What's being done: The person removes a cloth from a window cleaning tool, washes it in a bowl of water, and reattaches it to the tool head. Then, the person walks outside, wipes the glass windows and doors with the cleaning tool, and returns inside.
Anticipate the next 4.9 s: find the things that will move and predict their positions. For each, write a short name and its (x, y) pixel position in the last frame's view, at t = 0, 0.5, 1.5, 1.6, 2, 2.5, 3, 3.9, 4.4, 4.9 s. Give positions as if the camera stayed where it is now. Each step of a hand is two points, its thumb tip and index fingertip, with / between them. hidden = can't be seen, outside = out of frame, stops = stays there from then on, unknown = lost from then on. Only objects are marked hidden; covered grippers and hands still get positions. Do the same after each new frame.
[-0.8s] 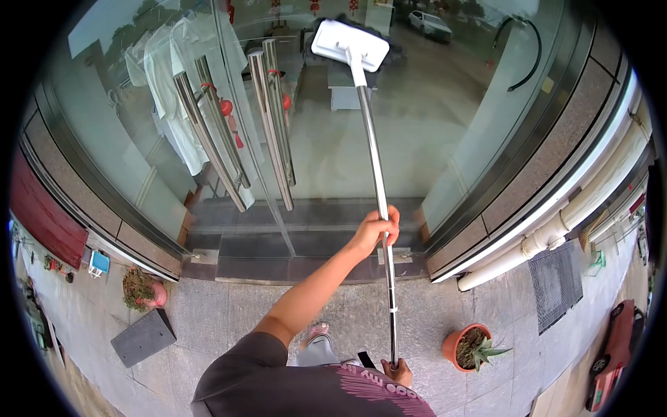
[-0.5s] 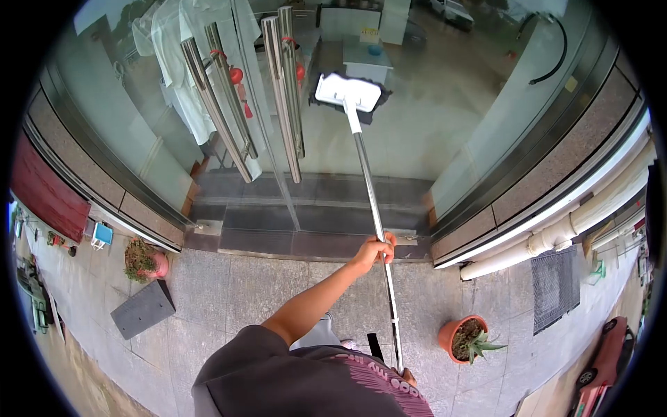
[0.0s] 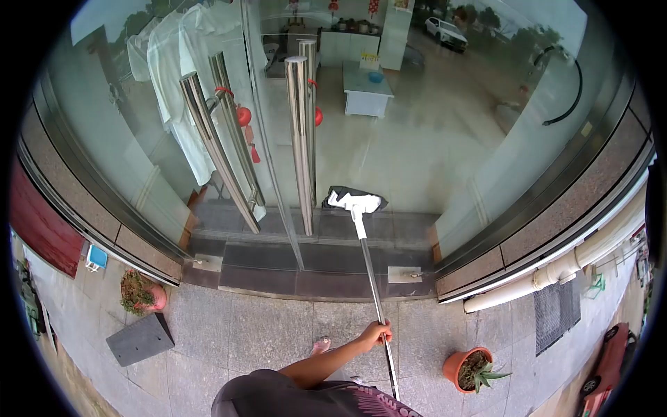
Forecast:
long-handled window cleaning tool with white head and dark cloth: (372, 279) (434, 163) (382, 274) (390, 257) (421, 189) (543, 222) (571, 229) (531, 282) (536, 346) (557, 368)
left hand: (390, 330)/(387, 332) (434, 249)/(436, 241) (395, 334)/(394, 333) (405, 328)/(404, 324) (451, 219)/(455, 199) (541, 235)/(543, 224) (575, 249)/(575, 243) (562, 340)/(564, 337) (551, 396)/(551, 396) (565, 403)/(565, 404)
right hand: (397, 399)/(404, 407) (393, 365)/(397, 376) outside (394, 416)/outside (429, 390)/(436, 390) (466, 397)/(463, 392) (497, 365)/(492, 369) (490, 398)/(490, 397) outside outside

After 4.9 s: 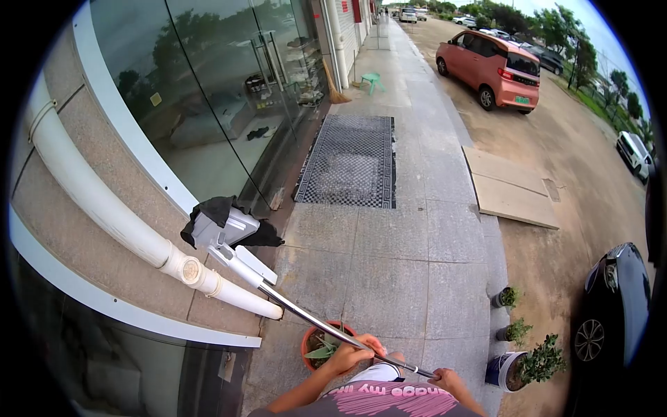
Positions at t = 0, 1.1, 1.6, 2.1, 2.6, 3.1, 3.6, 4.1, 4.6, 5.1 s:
long-handled window cleaning tool with white head and dark cloth: (313, 318) (344, 114) (293, 102) (250, 90) (221, 89) (247, 86) (302, 64) (301, 67) (289, 75) (279, 80)
glass door with steel bar handle: (238, 99) (238, 99) (238, 99) (238, 99) (238, 99) (238, 99) (238, 99) (238, 99) (221, 81) (212, 82)
left hand: (372, 355)/(380, 348) (351, 102)/(348, 100) (304, 90)/(299, 90) (252, 75)/(248, 76) (233, 70)/(226, 73) (252, 70)/(248, 70) (278, 57)/(279, 55) (268, 46)/(270, 44) (263, 50)/(268, 49) (255, 50)/(256, 48)
right hand: (428, 382)/(433, 377) (409, 169)/(416, 172) (364, 124)/(370, 124) (327, 109)/(329, 110) (293, 106)/(294, 109) (274, 103)/(274, 104) (293, 74)/(294, 76) (293, 73)/(294, 76) (285, 79)/(285, 81) (275, 83)/(276, 84)

